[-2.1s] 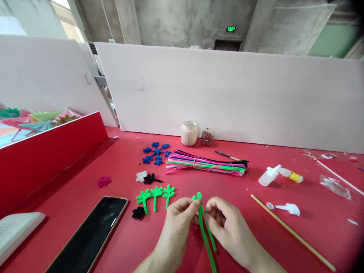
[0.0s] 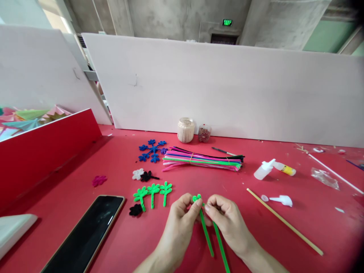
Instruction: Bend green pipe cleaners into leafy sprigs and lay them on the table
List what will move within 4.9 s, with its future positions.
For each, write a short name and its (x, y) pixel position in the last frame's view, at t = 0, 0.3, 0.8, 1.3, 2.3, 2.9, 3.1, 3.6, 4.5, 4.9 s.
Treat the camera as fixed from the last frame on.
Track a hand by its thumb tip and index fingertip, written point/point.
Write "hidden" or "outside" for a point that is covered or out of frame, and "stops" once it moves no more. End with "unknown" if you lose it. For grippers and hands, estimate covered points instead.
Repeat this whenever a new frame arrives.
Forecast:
green pipe cleaner with looped leaves: (201, 209) (202, 204) (200, 204) (198, 203) (208, 207) (209, 206) (209, 207) (205, 203) (206, 204) (206, 205)
left hand: (204, 199)/(203, 210) (202, 199)/(201, 212) (206, 204)/(201, 217) (204, 206)/(201, 216) (211, 209)/(208, 223) (214, 209)/(211, 219) (214, 208)/(209, 221) (209, 203)/(205, 216) (210, 205)/(207, 217) (212, 209)/(209, 220)
right hand: (206, 205)/(211, 217) (206, 205)/(211, 216) (207, 204)/(208, 215) (207, 205)/(208, 214) (213, 203)/(220, 213) (213, 201)/(220, 212) (214, 201)/(220, 212) (217, 195)/(214, 205) (212, 205)/(214, 215) (211, 205)/(213, 215)

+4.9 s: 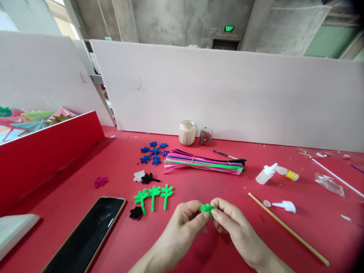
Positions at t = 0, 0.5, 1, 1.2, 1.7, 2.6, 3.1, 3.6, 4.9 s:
left hand: (214, 213)/(210, 224) (215, 216)/(207, 237) (210, 215)/(201, 230) (210, 212)/(200, 227) (208, 207)/(204, 224) (211, 211)/(207, 225) (210, 208)/(205, 224) (210, 210)/(204, 226) (213, 216)/(206, 230)
right hand: (213, 210)/(214, 220) (210, 212)/(209, 215) (209, 209)/(211, 220) (210, 208)/(208, 214) (210, 210)/(211, 216) (213, 208)/(217, 219) (214, 209)/(217, 221) (216, 208)/(219, 220) (214, 216)/(220, 224)

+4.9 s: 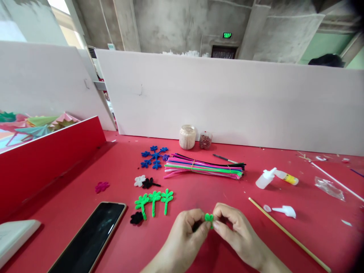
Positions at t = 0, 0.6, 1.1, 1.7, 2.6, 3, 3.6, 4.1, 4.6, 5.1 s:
green pipe cleaner with looped leaves: (209, 218) (209, 216) (209, 218) (206, 215) (221, 240) (206, 215) (211, 226) (220, 237) (203, 209) (206, 214)
left hand: (214, 222)/(207, 235) (210, 217)/(201, 230) (211, 217)/(202, 233) (210, 215)/(206, 228) (213, 246)/(211, 262) (209, 215)/(205, 227) (216, 229)/(210, 238) (221, 240)/(212, 256) (207, 209)/(205, 225) (212, 216)/(210, 229)
right hand: (214, 221)/(221, 230) (214, 221)/(219, 228) (215, 216)/(220, 225) (217, 222)/(209, 216) (218, 238)/(227, 247) (215, 215)/(211, 216) (223, 233)/(217, 237) (221, 234)/(227, 240) (211, 206)/(209, 216) (213, 216)/(215, 225)

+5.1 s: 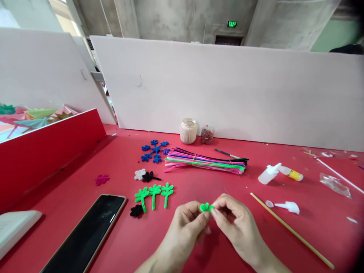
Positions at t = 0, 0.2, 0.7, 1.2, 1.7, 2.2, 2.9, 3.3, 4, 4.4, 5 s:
green pipe cleaner with looped leaves: (206, 209) (209, 212) (195, 213) (207, 228) (206, 223) (207, 214) (208, 213) (205, 226) (207, 223) (205, 219) (207, 221)
left hand: (212, 211)/(210, 224) (213, 215)/(212, 224) (201, 199)/(203, 200) (211, 214)/(216, 224) (212, 213)/(213, 221) (213, 215)/(214, 221) (212, 215)/(212, 218) (214, 216)/(210, 222) (212, 214)/(212, 218) (208, 207)/(211, 217) (211, 209)/(211, 222)
right hand: (214, 210)/(216, 220) (216, 215)/(218, 223) (218, 201)/(213, 198) (216, 206)/(219, 220) (219, 204)/(219, 215) (215, 209)/(219, 219) (217, 210)/(220, 219) (214, 216)/(218, 221) (216, 210)/(221, 218) (209, 217)/(210, 226) (210, 220)/(211, 230)

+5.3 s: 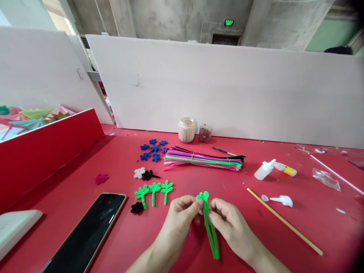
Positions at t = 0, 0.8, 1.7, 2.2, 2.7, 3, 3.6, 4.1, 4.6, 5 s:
green pipe cleaner with looped leaves: (206, 212) (205, 218) (215, 201) (201, 207) (203, 209) (203, 212) (203, 211) (206, 210) (208, 210) (203, 209)
left hand: (204, 200)/(205, 214) (211, 208)/(210, 216) (215, 209)/(215, 232) (203, 201)/(206, 201) (202, 200)/(205, 204) (203, 201)/(206, 208) (202, 199)/(202, 211) (206, 200)/(205, 215) (204, 196)/(198, 214) (206, 201)/(200, 217)
right hand: (208, 212)/(210, 222) (211, 207)/(209, 213) (210, 201)/(213, 211) (208, 207)/(208, 215) (204, 215)/(207, 230) (203, 219)/(203, 233) (206, 214)/(204, 225) (211, 211)/(216, 225) (213, 212)/(208, 204) (210, 211)/(205, 211)

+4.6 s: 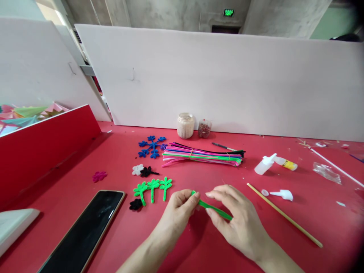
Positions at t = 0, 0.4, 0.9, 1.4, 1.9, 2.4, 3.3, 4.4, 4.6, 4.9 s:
green pipe cleaner with looped leaves: (207, 206) (202, 205) (207, 206) (206, 209) (204, 207) (213, 223) (202, 204) (203, 207) (207, 207) (211, 227)
left hand: (203, 192)/(197, 210) (206, 197)/(199, 213) (209, 204)/(196, 220) (208, 200)/(200, 215) (205, 197)/(196, 213) (211, 211)/(199, 229) (202, 196)/(194, 212) (207, 197)/(198, 214) (208, 201)/(198, 216) (210, 215)/(201, 233)
right hand: (212, 208)/(207, 200) (209, 207)/(204, 207) (211, 211)/(214, 225) (211, 210)/(209, 217) (208, 206)/(205, 208) (211, 219)/(211, 230) (208, 204)/(208, 214) (210, 207)/(211, 216) (212, 209)/(215, 224) (210, 226)/(214, 236)

